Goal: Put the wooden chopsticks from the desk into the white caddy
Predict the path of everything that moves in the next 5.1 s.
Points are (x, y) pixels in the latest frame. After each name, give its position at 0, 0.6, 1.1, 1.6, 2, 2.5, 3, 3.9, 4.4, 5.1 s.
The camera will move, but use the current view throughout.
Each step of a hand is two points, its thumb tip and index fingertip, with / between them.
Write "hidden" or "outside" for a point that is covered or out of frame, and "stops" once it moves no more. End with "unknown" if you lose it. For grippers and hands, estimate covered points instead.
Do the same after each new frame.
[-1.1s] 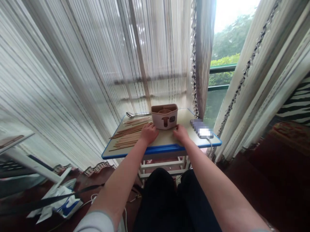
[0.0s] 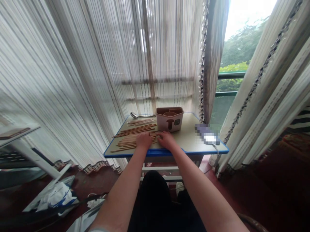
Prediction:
wooden chopstick: hidden hidden (146, 136) (163, 130) (164, 131) (163, 131) (167, 130) (171, 128) (174, 103) (163, 104)
left hand: (148, 136)/(149, 136) (152, 135)/(152, 135) (153, 135)/(155, 134) (148, 131)/(149, 130) (148, 132)/(147, 127) (147, 130)/(147, 130) (151, 133)/(152, 133) (156, 137)/(157, 137) (160, 120)/(154, 112) (161, 125)/(158, 117)
right hand: (158, 138)/(157, 135) (160, 137)/(159, 135) (161, 134)/(160, 134) (175, 128)/(173, 126) (178, 128)/(177, 129) (178, 128)/(177, 128) (181, 127)/(183, 126) (174, 126)/(172, 127) (178, 102)/(176, 103) (163, 101)/(163, 103)

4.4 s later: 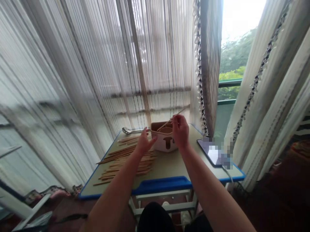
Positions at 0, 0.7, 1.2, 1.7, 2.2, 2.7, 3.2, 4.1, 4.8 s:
wooden chopstick: (170, 120) (158, 120) (155, 131) (156, 128) (150, 127) (150, 127) (150, 127) (150, 127) hidden
wooden chopstick: hidden hidden hidden hidden hidden hidden (137, 145) (144, 122) (153, 126)
left hand: (155, 139)/(148, 128) (157, 144)/(153, 134) (156, 143)/(154, 136) (155, 143)/(154, 136) (148, 152)/(152, 150) (146, 153)/(148, 153) (148, 146)/(149, 146) (142, 118)/(140, 116) (147, 132)/(147, 133)
right hand: (176, 118)/(173, 119) (158, 116)/(158, 118) (155, 128)/(156, 129) (158, 126)/(157, 126) (159, 120)/(158, 109) (181, 129)/(189, 122) (175, 134)/(178, 128) (177, 131)/(176, 130) (176, 132)/(175, 130)

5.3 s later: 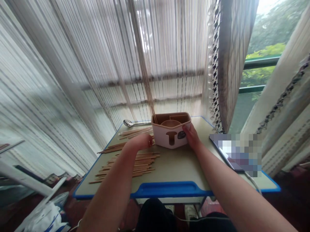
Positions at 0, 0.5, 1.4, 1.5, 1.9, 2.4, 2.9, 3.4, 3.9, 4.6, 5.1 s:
wooden chopstick: hidden hidden hidden hidden hidden hidden (149, 137) (148, 130) (150, 133) (154, 127) (144, 113)
left hand: (148, 146)/(151, 146) (150, 147)/(150, 146) (151, 146)/(151, 146) (150, 146)/(151, 146) (151, 146)/(151, 147) (150, 145)/(150, 146) (150, 137)/(151, 137) (146, 119)/(145, 119) (143, 114)/(141, 113) (138, 112)/(137, 110) (128, 108)/(125, 109)
right hand: (183, 126)/(183, 125) (182, 127)/(189, 120) (181, 130)/(187, 121) (182, 130)/(186, 120) (184, 131)/(185, 121) (182, 129)/(179, 123) (179, 129)/(176, 121) stops

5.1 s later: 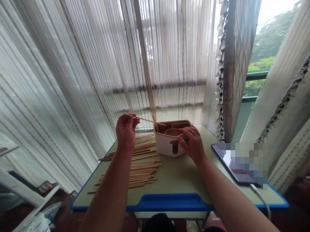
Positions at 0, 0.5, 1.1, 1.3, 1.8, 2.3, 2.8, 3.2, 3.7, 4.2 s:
wooden chopstick: (148, 121) (151, 121) (151, 122) (151, 122) (152, 123) (153, 125) (156, 128) (156, 127) hidden hidden
left hand: (133, 116)/(130, 116) (136, 117)/(133, 117) (139, 117)/(137, 118) (140, 118)/(138, 118) (142, 118)/(140, 118) (143, 119)/(141, 119) (154, 125)/(154, 122) (149, 136)/(149, 135) (152, 162)/(154, 160) (157, 150)/(159, 151)
right hand: (180, 137)/(179, 130) (178, 140)/(192, 124) (180, 138)/(191, 125) (179, 138)/(193, 126) (174, 142)/(181, 127) (175, 141)/(177, 128) stops

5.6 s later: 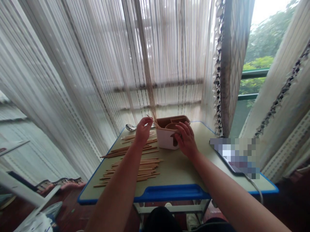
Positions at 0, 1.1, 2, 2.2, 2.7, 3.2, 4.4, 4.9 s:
wooden chopstick: hidden hidden (143, 152) (147, 145) (151, 118) hidden hidden hidden
wooden chopstick: hidden hidden hidden hidden hidden hidden (150, 145) (134, 115)
left hand: (152, 120)/(152, 120) (148, 159)/(151, 157) (155, 153)/(156, 152) (158, 140)/(159, 139) (139, 115)/(135, 113) unknown

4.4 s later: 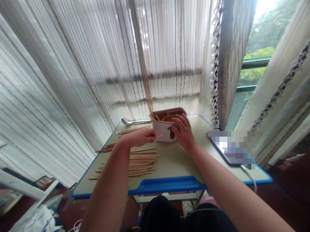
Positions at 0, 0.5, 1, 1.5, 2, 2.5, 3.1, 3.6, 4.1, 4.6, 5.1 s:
wooden chopstick: (146, 139) (128, 108) (148, 116) hidden hidden hidden hidden hidden hidden hidden hidden
wooden chopstick: hidden hidden hidden hidden hidden (142, 149) (148, 120) (141, 112) hidden hidden hidden
wooden chopstick: hidden hidden hidden hidden hidden hidden hidden hidden hidden (139, 155) (143, 147)
left hand: (154, 140)/(155, 141) (116, 106)/(115, 108) (143, 113)/(142, 114) (149, 149)/(151, 146) (148, 153)/(150, 152) (151, 149)/(153, 148) (142, 112)/(141, 111) (137, 110)/(136, 109) unknown

